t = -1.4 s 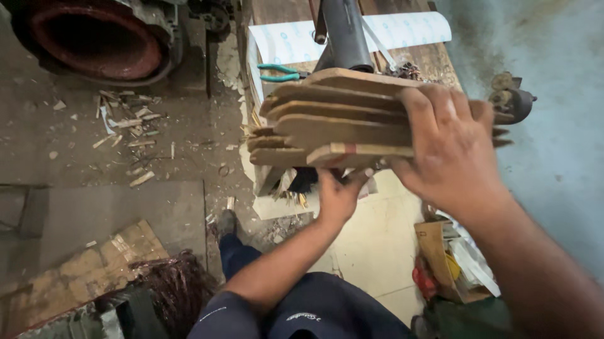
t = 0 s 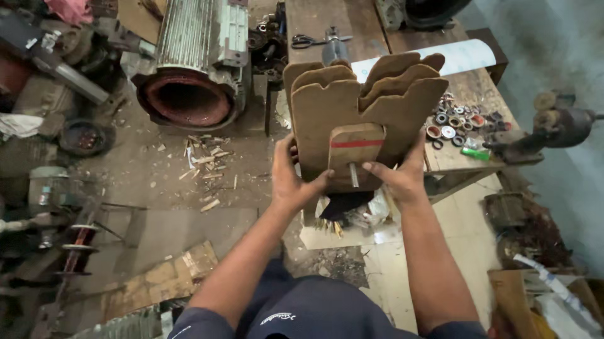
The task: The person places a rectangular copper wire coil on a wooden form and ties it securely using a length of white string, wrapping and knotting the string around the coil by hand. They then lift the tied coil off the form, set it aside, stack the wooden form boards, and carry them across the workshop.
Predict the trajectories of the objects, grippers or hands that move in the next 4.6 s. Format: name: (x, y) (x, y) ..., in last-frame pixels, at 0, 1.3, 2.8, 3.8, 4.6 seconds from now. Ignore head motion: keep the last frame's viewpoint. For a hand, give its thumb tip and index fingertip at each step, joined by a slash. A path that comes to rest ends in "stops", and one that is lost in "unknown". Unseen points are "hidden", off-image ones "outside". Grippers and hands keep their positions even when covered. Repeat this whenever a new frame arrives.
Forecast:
stack of wooden form boards with red-striped block: (359, 127) (337, 174) (361, 154) (368, 129) (349, 126)
left hand: (330, 172)/(297, 133) (319, 184)/(330, 167) (351, 183)/(344, 165) (336, 190)/(338, 165) (332, 189)/(331, 163)

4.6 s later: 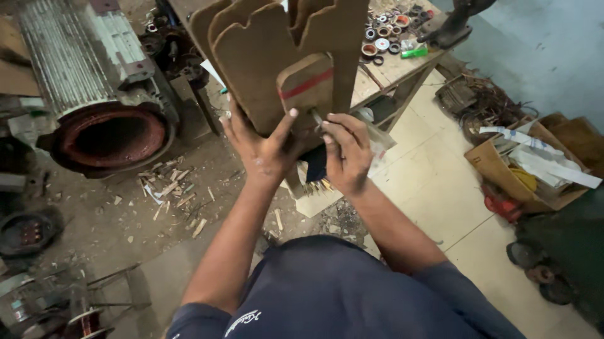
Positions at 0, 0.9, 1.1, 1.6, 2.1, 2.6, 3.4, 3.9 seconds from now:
stack of wooden form boards with red-striped block: (291, 71) (265, 74) (256, 81) (240, 94) (233, 104) stops
small dark metal nut: (324, 126) hidden hidden (408, 183) (444, 203) (425, 235) hidden hidden
left hand: (305, 137)/(292, 109) (297, 140)/(283, 114) (292, 144)/(278, 118) (291, 146)/(278, 125) (295, 206)/(288, 183) (337, 235)/(329, 220) (278, 212)/(273, 210) (275, 219)/(274, 218)
right hand: (328, 133)/(327, 125) (332, 144)/(341, 130) (357, 172)/(360, 158) (400, 185)/(405, 174) (436, 199)/(441, 194) (417, 232)/(422, 225) (346, 332)/(347, 326) outside

